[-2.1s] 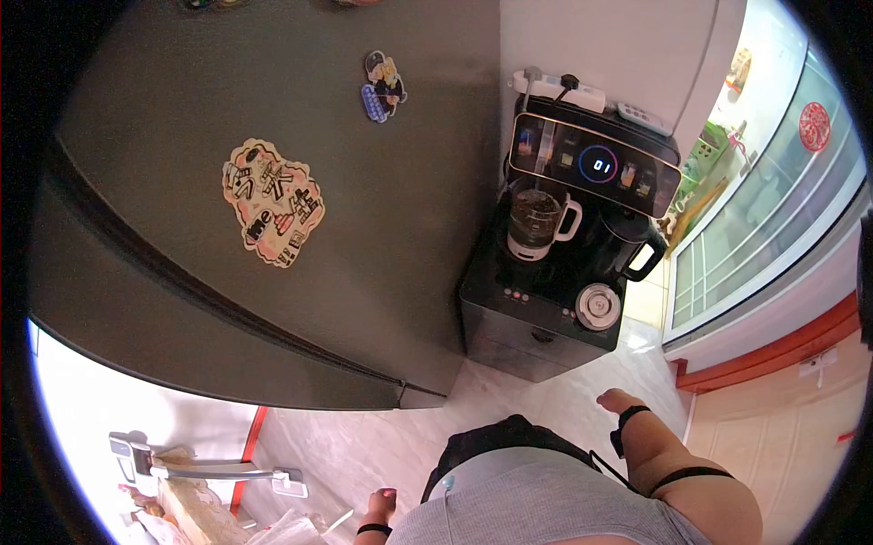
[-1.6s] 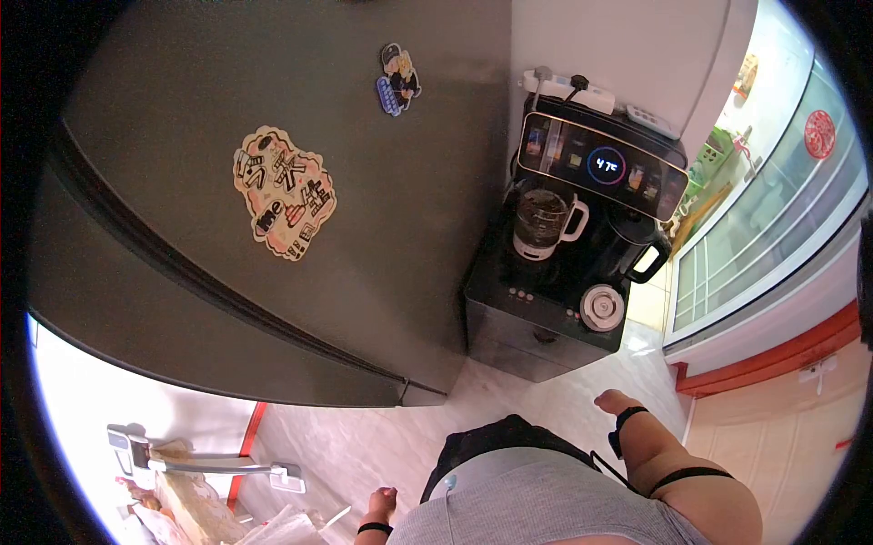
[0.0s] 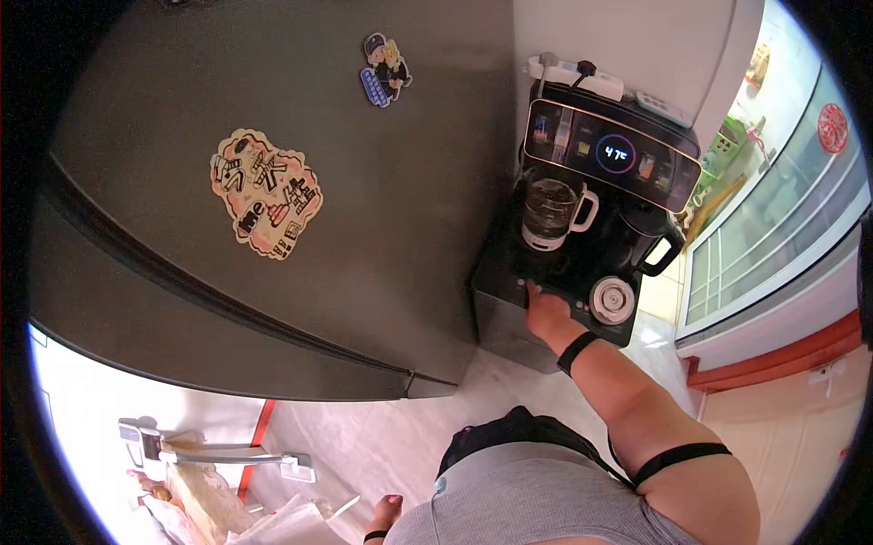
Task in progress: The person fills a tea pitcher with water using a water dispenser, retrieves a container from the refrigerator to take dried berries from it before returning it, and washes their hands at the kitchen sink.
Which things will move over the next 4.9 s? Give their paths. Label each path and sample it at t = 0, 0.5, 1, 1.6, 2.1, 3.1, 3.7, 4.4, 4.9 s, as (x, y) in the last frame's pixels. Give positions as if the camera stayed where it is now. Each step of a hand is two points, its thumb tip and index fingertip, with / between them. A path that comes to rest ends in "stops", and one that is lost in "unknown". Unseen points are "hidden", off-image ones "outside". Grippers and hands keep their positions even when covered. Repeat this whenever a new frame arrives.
left hand: (402, 497)/(397, 498) (399, 493)/(398, 495) (403, 494)/(398, 495) (400, 493)/(399, 495) (402, 494)/(400, 497) (401, 494)/(400, 495) (406, 496)/(404, 498) (412, 509)/(409, 511) (348, 500)/(353, 500)
right hand: (535, 308)/(533, 279) (533, 316)/(537, 285) (530, 319)/(536, 286) (530, 313)/(534, 282) (532, 312)/(535, 282) (532, 312)/(536, 282) (533, 309)/(538, 280) (525, 396)/(526, 389) (495, 418)/(492, 406)

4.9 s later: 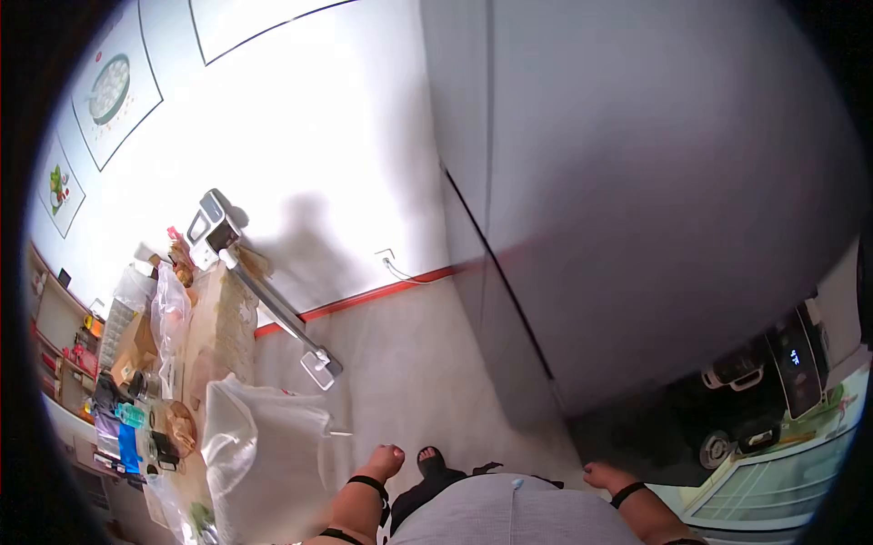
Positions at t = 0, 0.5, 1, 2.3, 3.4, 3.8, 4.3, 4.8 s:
dark grey refrigerator door with egg bin: (648, 204) (648, 204) (539, 201) outside hidden hidden hidden hidden
left hand: (400, 452)/(401, 455) (343, 374)/(343, 378) (304, 322)/(302, 329) (394, 276)/(408, 282) (442, 290)/(452, 297) (443, 272)/(450, 281) (436, 270)/(441, 279) (388, 250)/(438, 260)
right hand: (583, 477)/(583, 466) (468, 313)/(470, 312) (502, 268)/(505, 262) outside unknown

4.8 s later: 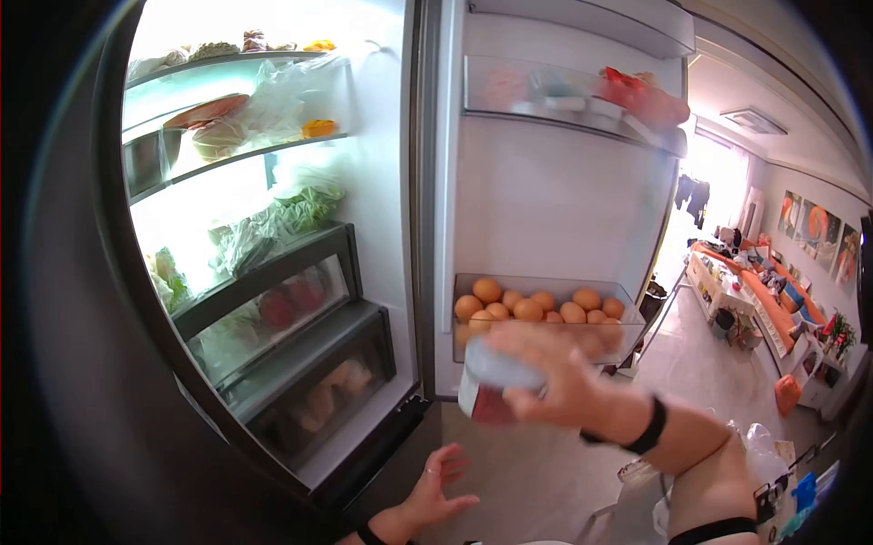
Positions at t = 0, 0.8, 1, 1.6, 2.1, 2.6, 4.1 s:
clear jar of dried red berries: (496, 390) (504, 476) (499, 470) (496, 467) (499, 465) (503, 471) (506, 466)
translucent plastic jar lid: (505, 364) (516, 467) (511, 457) (504, 453) (504, 451) (508, 459) (512, 452)
left hand: (477, 501)/(456, 448) (529, 485)/(511, 454) (524, 477)/(508, 448) (521, 470)/(503, 446) (521, 471)/(503, 445) (527, 481)/(509, 446) (526, 473)/(512, 444)
right hand: (513, 391)/(498, 342) (515, 473)/(505, 452) (510, 463)/(500, 444) (505, 459)/(497, 443) (506, 451)/(498, 440) (501, 470)/(489, 447) (513, 449)/(505, 437)

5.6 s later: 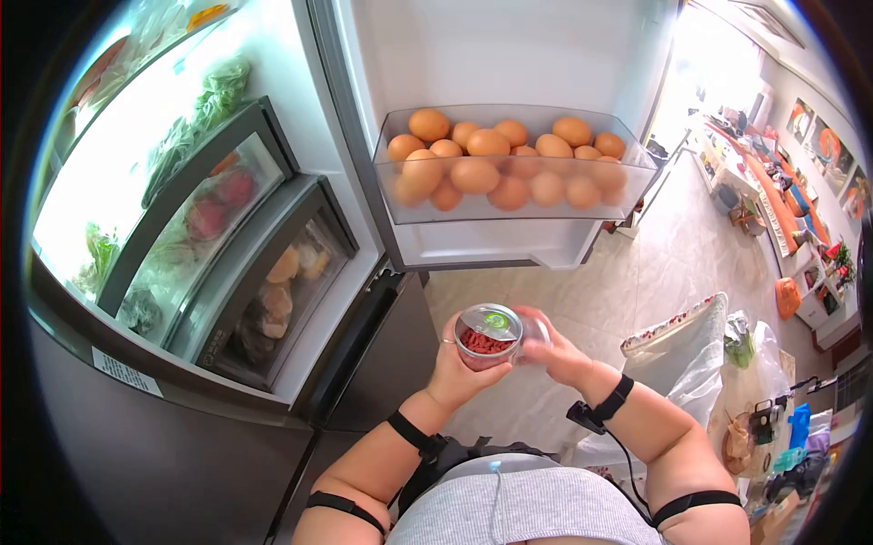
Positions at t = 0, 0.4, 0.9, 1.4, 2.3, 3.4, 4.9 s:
clear jar of dried red berries: (487, 339) (517, 348) (514, 368) stops
translucent plastic jar lid: (532, 337) (544, 356) (541, 372) (548, 366) (541, 371) (541, 371) (541, 363)
left hand: (510, 367)/(474, 313) (508, 366)/(497, 324) (505, 353)/(502, 346) (521, 326)/(520, 321) (511, 381)/(520, 367) (518, 374)/(527, 366) (499, 339)/(508, 339)
right hand: (528, 338)/(517, 312) (519, 383)/(528, 321) (520, 397)/(522, 333) (523, 391)/(533, 318) (519, 393)/(524, 331) stops

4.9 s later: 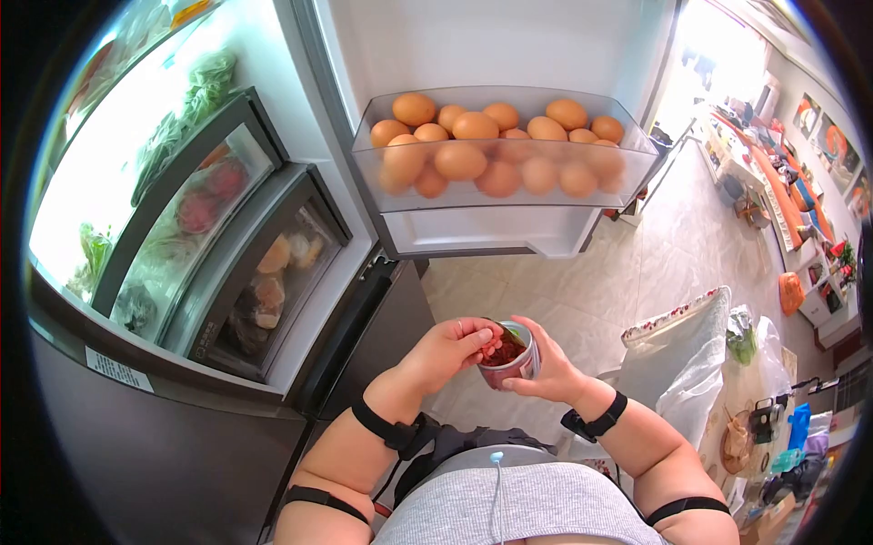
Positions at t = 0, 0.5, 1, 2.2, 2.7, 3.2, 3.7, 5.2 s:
clear jar of dried red berries: (506, 357) (506, 357) (507, 356) (522, 335) (495, 340) (486, 341) (476, 338) (488, 351)
translucent plastic jar lid: (532, 358) (533, 358) (535, 358) (552, 350) (529, 352) (526, 351) (525, 345) (499, 340)
handful of dried red berries: (484, 350) (471, 338) (458, 325) hidden hidden hidden hidden hidden
left hand: (488, 332)/(498, 332) (494, 337)/(497, 336) (459, 310)/(466, 313) (471, 333)/(488, 362) (472, 319)/(509, 329) (458, 320)/(499, 322) (451, 319)/(490, 325) (470, 318)/(504, 335)

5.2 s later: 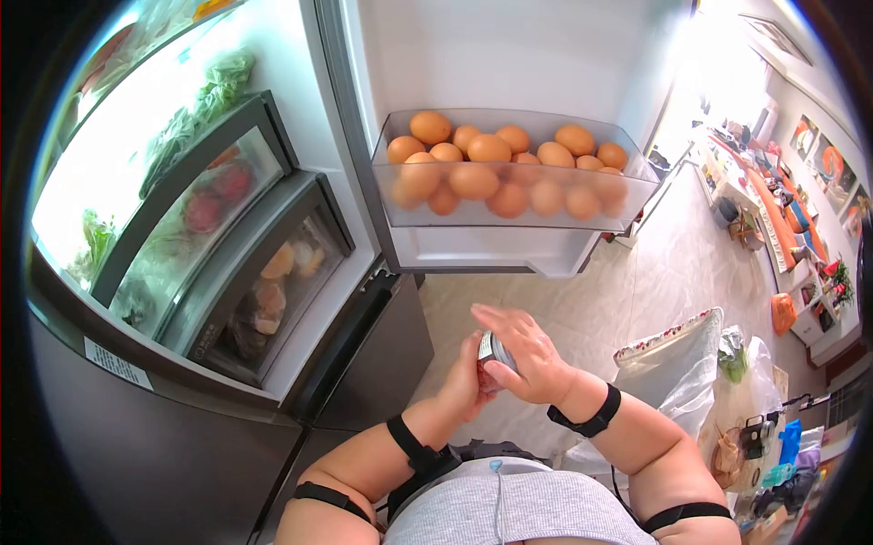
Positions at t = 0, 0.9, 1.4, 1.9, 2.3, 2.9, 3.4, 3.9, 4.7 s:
clear jar of dried red berries: (491, 365) (496, 356) (490, 370) (488, 367) (483, 368) (477, 367) (480, 364) (478, 367) (460, 343)
translucent plastic jar lid: (505, 354) (528, 317) (502, 357) (501, 361) (497, 358) (488, 352) (490, 346) (487, 355) (463, 328)
left hand: (474, 333)/(506, 350) (464, 332)/(500, 346) (473, 333)/(504, 356) (476, 334)/(511, 348) (478, 334)/(507, 349) (469, 335)/(498, 347) (467, 333)/(503, 346) (465, 337)/(502, 348) (422, 310)/(481, 310)
right hand: (492, 367)/(484, 315) (528, 343)/(514, 296) (497, 376)/(485, 331) (489, 383)/(484, 328) (495, 383)/(484, 327) (489, 375)/(469, 340) (501, 379)/(471, 331) (495, 390)/(466, 349) (469, 381)/(451, 310)

